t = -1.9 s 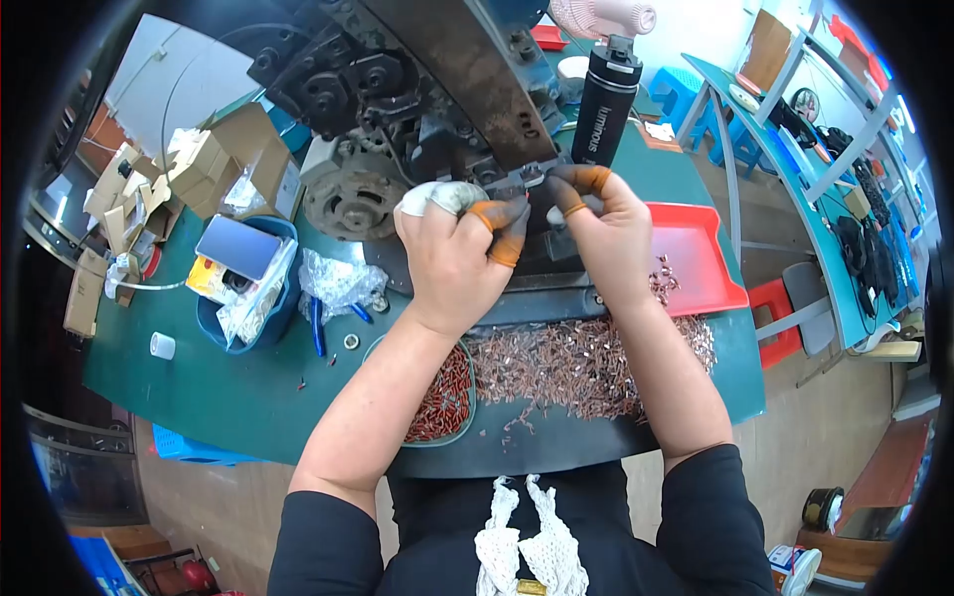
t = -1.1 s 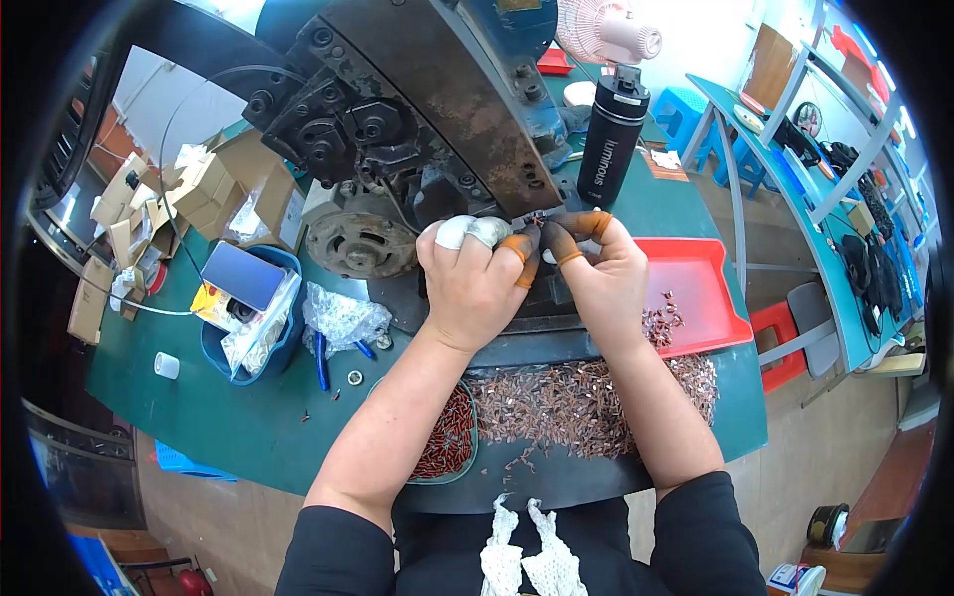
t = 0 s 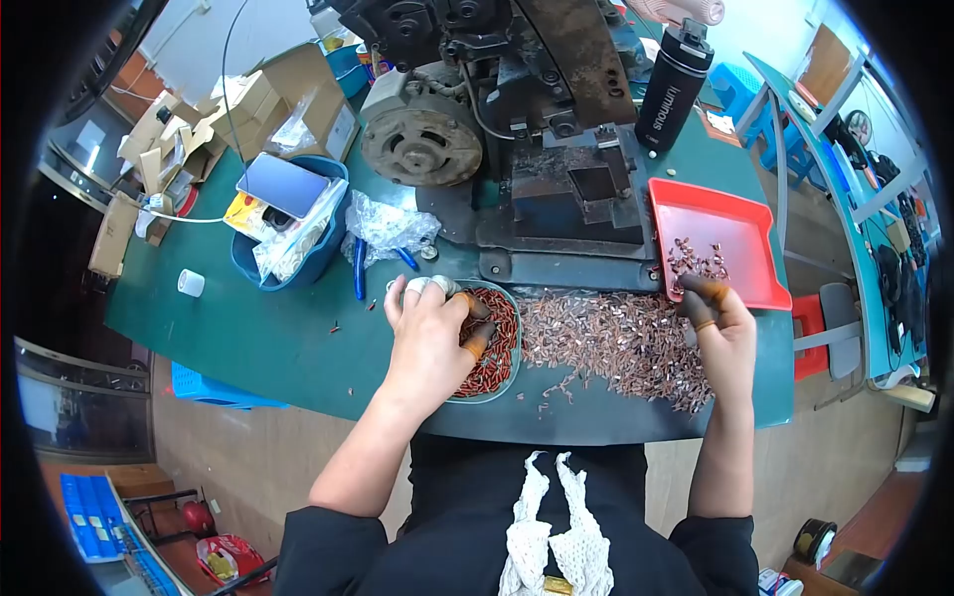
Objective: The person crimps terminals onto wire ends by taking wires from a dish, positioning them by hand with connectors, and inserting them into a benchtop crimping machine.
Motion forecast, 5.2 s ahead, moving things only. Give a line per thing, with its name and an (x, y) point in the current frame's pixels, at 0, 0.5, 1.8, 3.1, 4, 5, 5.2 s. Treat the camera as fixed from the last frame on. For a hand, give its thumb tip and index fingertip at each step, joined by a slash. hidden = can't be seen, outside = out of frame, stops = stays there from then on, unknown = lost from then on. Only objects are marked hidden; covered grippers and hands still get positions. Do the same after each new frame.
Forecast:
small red wire piece: hidden (481, 341) (551, 380) (610, 364) (593, 362) (608, 144) (609, 137)
small copper terminal: hidden hidden hidden hidden (594, 372) (610, 141) (610, 136)
left hand: (479, 329)/(474, 316) (461, 341)/(466, 333) (546, 390)/(536, 375) (596, 374)/(592, 358) (577, 370)/(577, 348) (588, 173)/(595, 158) (592, 170)/(588, 165)
right hand: (687, 298)/(685, 282) (507, 359)/(501, 350) (607, 405)/(612, 392) (608, 373)/(601, 377) (597, 380)/(598, 378) (623, 143)/(617, 144) (625, 147)/(617, 146)

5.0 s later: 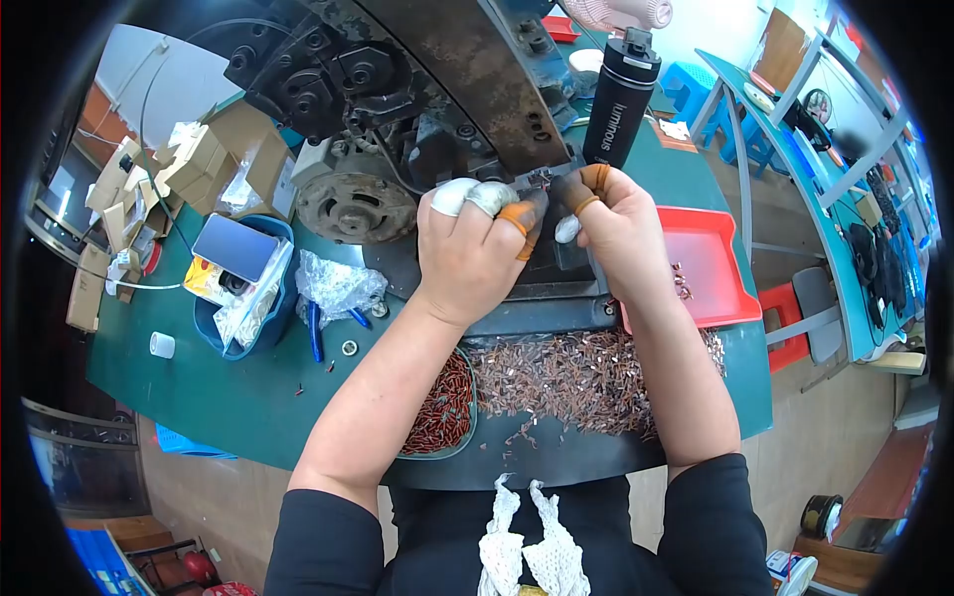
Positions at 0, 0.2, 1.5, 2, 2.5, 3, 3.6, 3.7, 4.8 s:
small red wire piece: hidden hidden hidden hidden (470, 413) (527, 409) (527, 429) (527, 428) (521, 381)
left hand: (525, 221)/(528, 207) (528, 217)/(521, 217) (471, 318)/(465, 289) (424, 386)/(421, 375) (463, 431)/(461, 408) (517, 426)/(517, 400) (518, 438)/(517, 422) (520, 437)/(522, 421) (517, 395)/(510, 378)
right hand: (560, 184)/(554, 184) (563, 186)/(555, 185) (637, 253)/(635, 247) (580, 366)/(579, 358) (474, 417)/(471, 416) (530, 403)/(526, 403) (569, 446)/(571, 435) (566, 442)/(570, 428) (527, 403)/(536, 384)

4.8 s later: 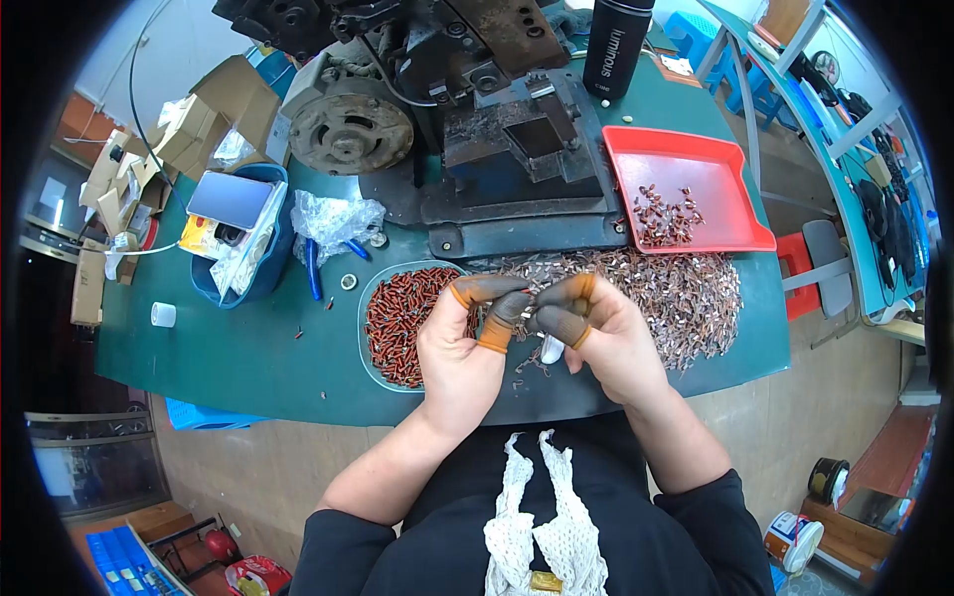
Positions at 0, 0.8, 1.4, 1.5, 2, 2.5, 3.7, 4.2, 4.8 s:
small red wire piece: (529, 292) (524, 120) (543, 147) (541, 146) (541, 89) (539, 84) hidden hidden hidden
small copper terminal: (532, 310) (554, 103) (535, 123) (534, 122) (544, 84) (543, 81) hidden hidden hidden
left hand: (526, 308)/(516, 289) (510, 142)/(504, 125) (528, 171)/(518, 151) (526, 171)/(517, 153) (530, 127)/(521, 118) (532, 120)/(521, 105) (446, 315)/(440, 292) (452, 312)/(445, 291) (443, 318)/(440, 300)
right hand: (536, 318)/(545, 300) (572, 108)/(572, 117) (553, 133)/(550, 130) (550, 135)/(547, 132) (562, 90)/(557, 91) (560, 84)/(555, 87) (776, 239)/(693, 265) (858, 519)/(810, 536) (776, 344)/(692, 452)

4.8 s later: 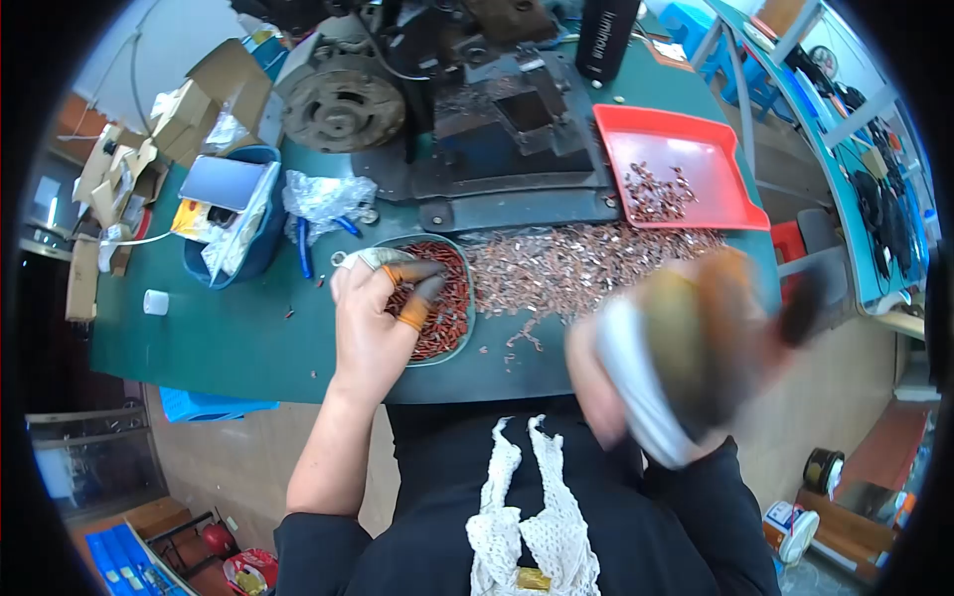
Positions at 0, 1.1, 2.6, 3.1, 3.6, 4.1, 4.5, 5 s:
small red wire piece: hidden (547, 306) (504, 316) (523, 120) (529, 64) (530, 58) (529, 58) (545, 97)
small copper terminal: hidden hidden (554, 329) (562, 78) (531, 56) (533, 53) (532, 52) (541, 89)
left hand: (433, 289)/(430, 271) (535, 324)/(534, 290) (496, 329)/(488, 309) (510, 150)/(500, 126) (512, 97)/(502, 90) (515, 88)/(509, 80) (516, 88)/(510, 79) (514, 136)/(502, 115)
right hand: (774, 277)/(695, 396) (559, 301)/(559, 297) (563, 356)/(569, 342) (578, 90)/(583, 89) (547, 70)/(563, 65) (547, 73)/(563, 63) (544, 74)/(561, 65) (567, 102)/(571, 97)

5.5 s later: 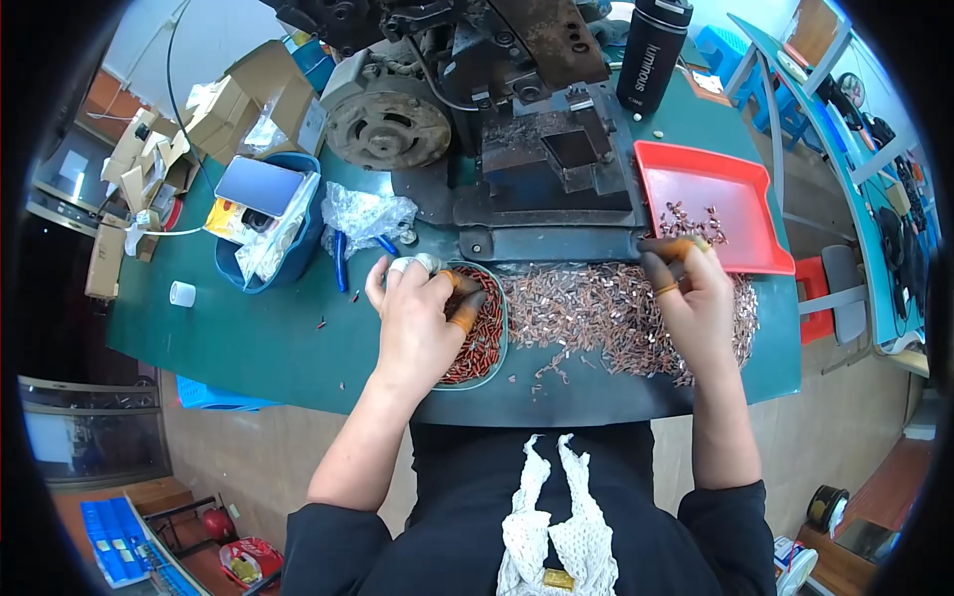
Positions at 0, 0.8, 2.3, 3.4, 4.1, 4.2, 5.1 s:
small red wire piece: hidden (465, 302) hidden (517, 340) (543, 254) (554, 208) (577, 99)
small copper terminal: hidden hidden hidden hidden (627, 222) (643, 140) (583, 95)
left hand: (471, 300)/(462, 293) (450, 312)/(448, 300) (445, 315)/(448, 286) (513, 356)/(505, 336) (529, 275)/(524, 256) (524, 223)/(527, 207) (561, 133)/(556, 123)
right hand: (649, 262)/(653, 250) (470, 301)/(472, 302) (475, 326)/(477, 307) (598, 366)/(600, 356) (631, 230)/(644, 218) (624, 168)/(642, 157) (597, 104)/(617, 88)

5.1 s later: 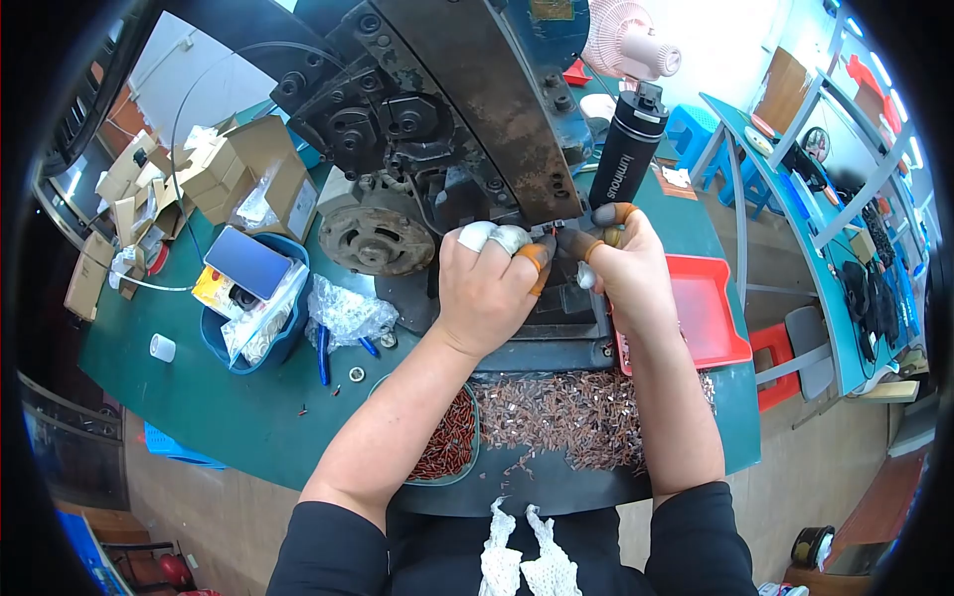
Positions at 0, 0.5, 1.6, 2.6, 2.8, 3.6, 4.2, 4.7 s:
left hand: (537, 260)/(533, 257) (539, 261)/(533, 258) (422, 418)/(421, 406) (486, 464)/(481, 447) (491, 463)/(484, 442) (501, 472)/(492, 459) (542, 484)/(527, 479) (545, 488)/(532, 492)
right hand: (571, 236)/(591, 216) (571, 238)/(591, 214) (602, 385)/(605, 371) (510, 449)/(502, 451) (512, 453)/(504, 450) (547, 479)/(545, 467) (571, 423)/(534, 430) (555, 454)/(560, 472)

